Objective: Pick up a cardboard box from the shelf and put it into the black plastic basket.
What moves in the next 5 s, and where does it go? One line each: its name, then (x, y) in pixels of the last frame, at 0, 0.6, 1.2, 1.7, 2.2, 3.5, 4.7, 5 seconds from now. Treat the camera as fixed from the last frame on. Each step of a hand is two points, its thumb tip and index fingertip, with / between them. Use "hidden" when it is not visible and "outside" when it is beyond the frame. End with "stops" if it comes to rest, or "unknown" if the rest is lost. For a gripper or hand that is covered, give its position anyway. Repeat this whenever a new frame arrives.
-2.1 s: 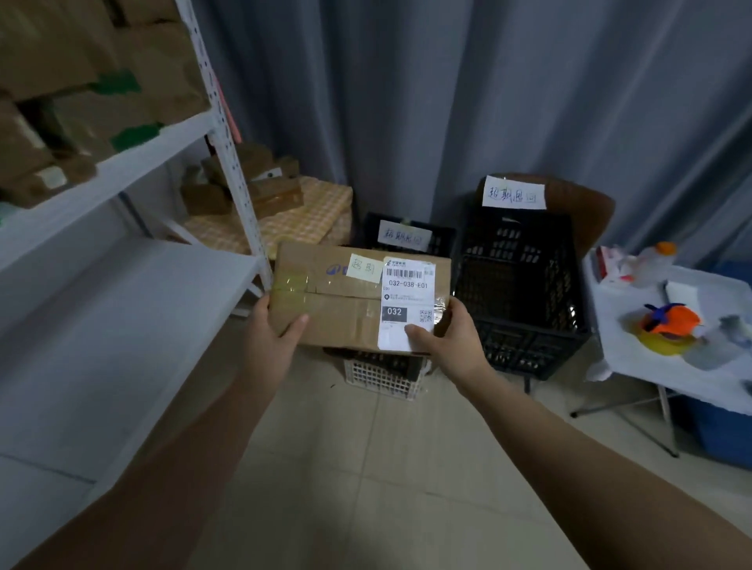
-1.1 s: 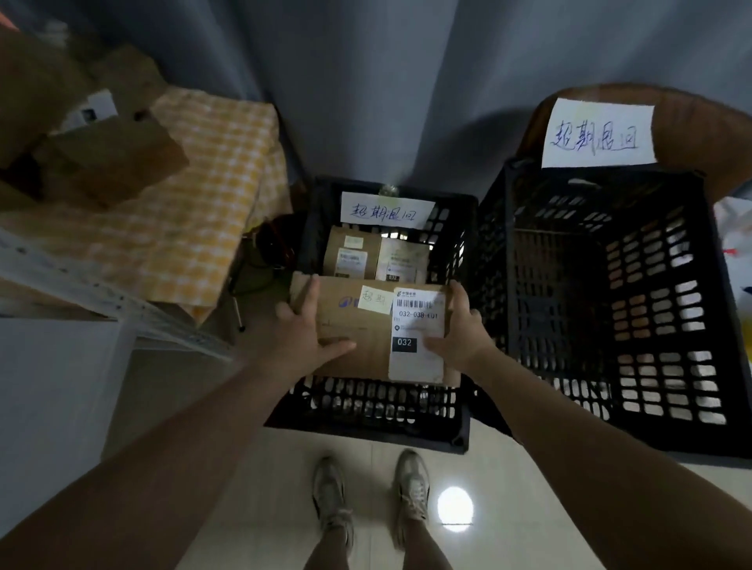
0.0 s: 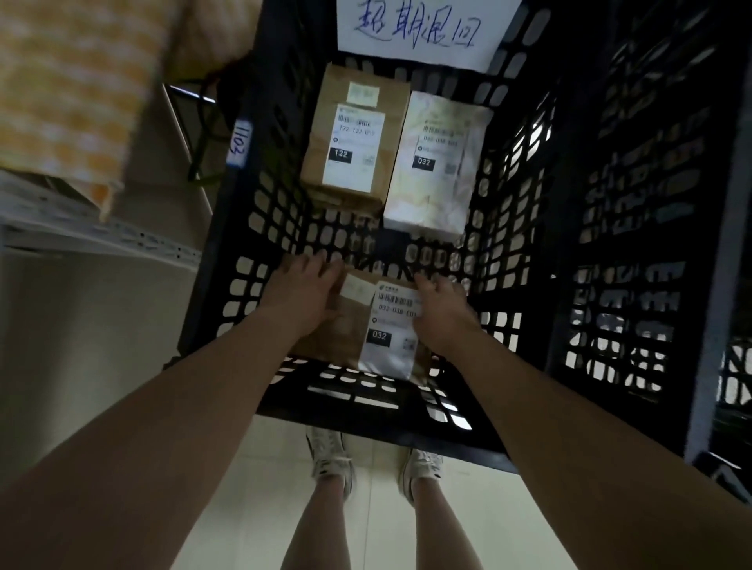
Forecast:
left hand: (339, 305)/(339, 251) (257, 256)/(260, 190) unknown
right hand: (421, 314)/(420, 269) (412, 243)/(397, 220) unknown

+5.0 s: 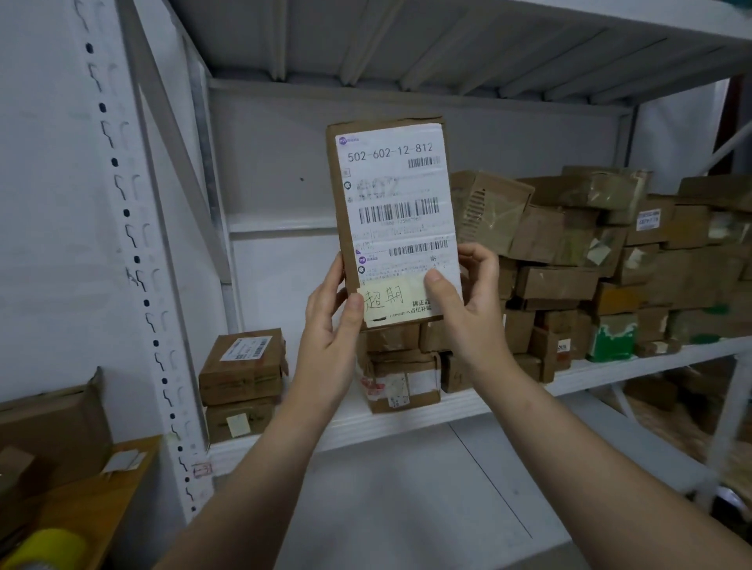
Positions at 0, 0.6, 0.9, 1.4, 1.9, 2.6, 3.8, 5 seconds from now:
cardboard box with large white 502-602 label and yellow note: (394, 221) (602, 370) outside outside outside outside outside outside
left hand: (360, 293)/(345, 247) (540, 415)/(540, 379) (751, 485)/(732, 442) outside outside outside outside outside
right hand: (429, 273)/(450, 248) (619, 415)/(638, 405) outside outside outside outside outside outside

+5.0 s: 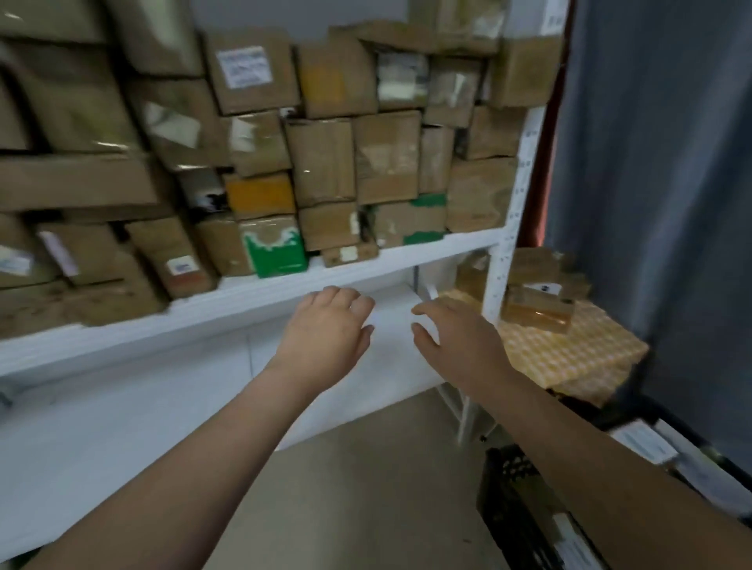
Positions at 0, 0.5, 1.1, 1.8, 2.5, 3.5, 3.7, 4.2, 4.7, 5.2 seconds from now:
left hand: (361, 336)/(359, 311) outside outside outside outside outside outside outside outside outside
right hand: (413, 318)/(409, 301) (4, 304)/(10, 271) outside outside outside outside outside outside outside outside

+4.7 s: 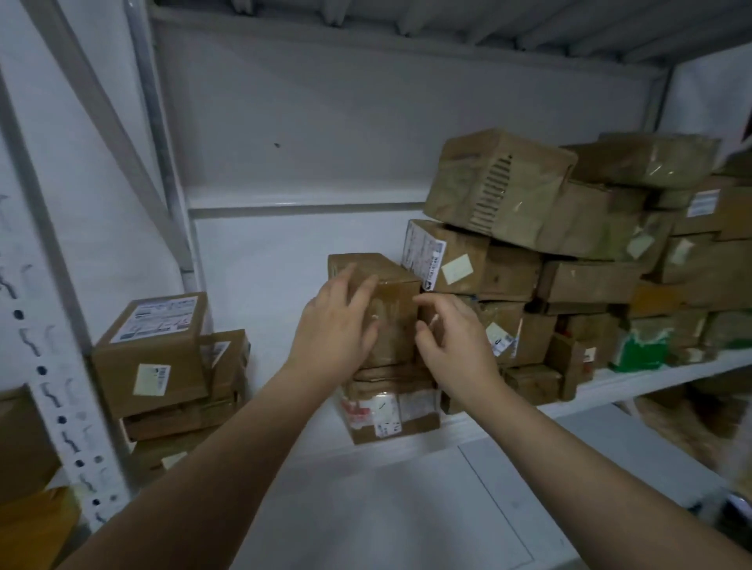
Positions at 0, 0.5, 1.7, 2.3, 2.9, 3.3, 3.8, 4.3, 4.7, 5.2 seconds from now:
cardboard box labeled 070, marked 2-2-2: (378, 308) (375, 306) (333, 304) (337, 352) (567, 464) outside outside outside outside outside
left hand: (377, 322)/(368, 277) (419, 295)/(373, 268) (288, 373)/(273, 346) (327, 455)/(268, 399) outside/(509, 496) outside outside outside outside outside
right hand: (418, 322)/(411, 298) (439, 327)/(434, 298) (359, 357)/(386, 304) (355, 442)/(399, 366) outside/(658, 512) outside outside outside outside outside

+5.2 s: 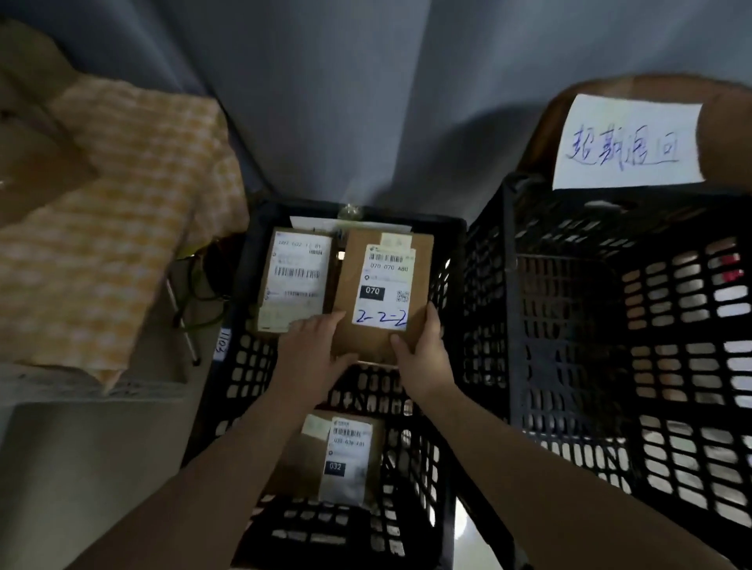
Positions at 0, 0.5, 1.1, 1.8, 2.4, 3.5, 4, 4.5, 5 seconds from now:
cardboard box labeled 070, marked 2-2-2: (382, 296) (376, 298) (386, 293) (361, 302) (361, 302) hidden hidden hidden hidden
left hand: (356, 350)/(340, 305) (328, 340)/(329, 294) (332, 333)/(332, 292) (222, 349)/(233, 289) unknown
right hand: (396, 333)/(432, 297) (389, 328)/(391, 292) (377, 334)/(391, 297) (346, 327)/(343, 286) unknown

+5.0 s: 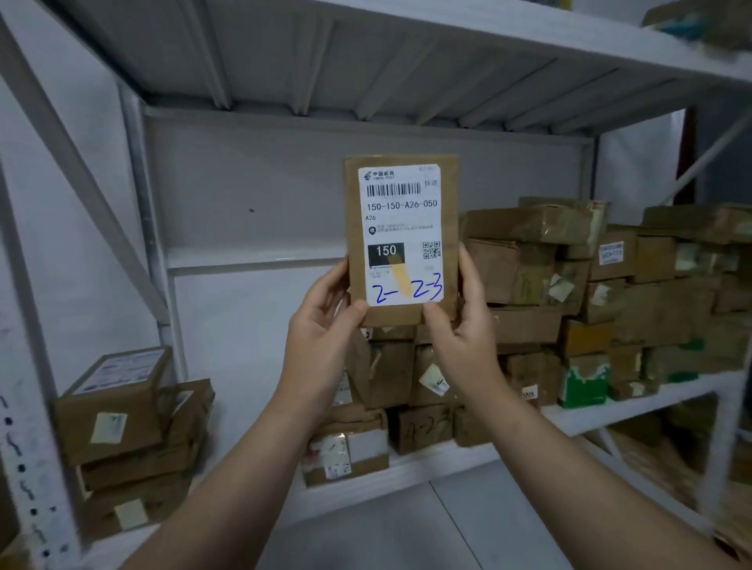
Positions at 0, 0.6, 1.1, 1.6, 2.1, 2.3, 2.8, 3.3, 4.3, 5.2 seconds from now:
cardboard box labeled 150, marked 2-2-3: (402, 240) (264, 377) (241, 425) (238, 440) (222, 435) (221, 428) (226, 414) stops
small cardboard box marked 4-3 in red: (388, 333) (388, 333) (388, 333) (388, 333) (388, 333) (388, 333) (372, 305) (347, 307) (251, 351) (198, 387)
left hand: (361, 304)/(353, 258) (260, 472)/(217, 397) (229, 480)/(225, 434) (212, 486)/(220, 445) (225, 452)/(232, 435) (261, 418)/(266, 399) (357, 342)/(354, 313) (332, 324)/(318, 297) (226, 374)/(220, 346) (176, 400)/(171, 374)
right hand: (425, 300)/(453, 244) (312, 431)/(335, 366) (247, 460)/(266, 414) (262, 474)/(261, 433) (268, 437)/(257, 411) (300, 405)/(295, 379) (357, 299)/(393, 278) (363, 322)/(383, 311) (254, 375)/(273, 345) (203, 389)/(215, 357)

